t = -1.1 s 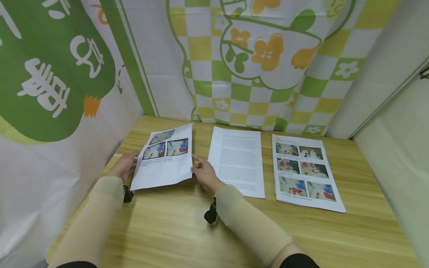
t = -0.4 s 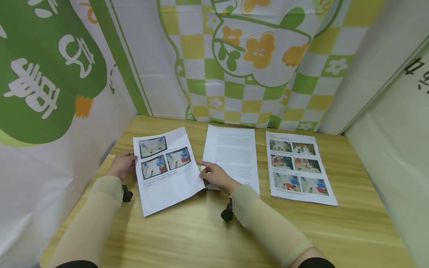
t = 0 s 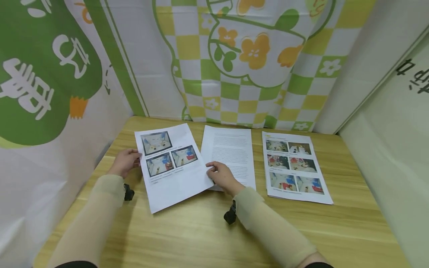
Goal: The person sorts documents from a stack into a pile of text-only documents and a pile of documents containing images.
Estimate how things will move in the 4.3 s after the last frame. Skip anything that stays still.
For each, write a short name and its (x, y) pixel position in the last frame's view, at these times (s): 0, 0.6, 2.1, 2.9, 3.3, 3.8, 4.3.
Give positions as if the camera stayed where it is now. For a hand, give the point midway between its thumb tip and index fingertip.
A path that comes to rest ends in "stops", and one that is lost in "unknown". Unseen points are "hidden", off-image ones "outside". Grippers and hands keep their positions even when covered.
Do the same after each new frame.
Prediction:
sheet with three printed photos: (172, 165) (189, 156) (223, 154) (253, 151) (265, 153) (278, 158) (291, 165)
left hand: (145, 153) (164, 146) (198, 142) (229, 152) (241, 156) (253, 158) (267, 163)
right hand: (210, 168) (228, 167) (263, 172) (290, 176) (300, 180) (315, 184) (331, 189)

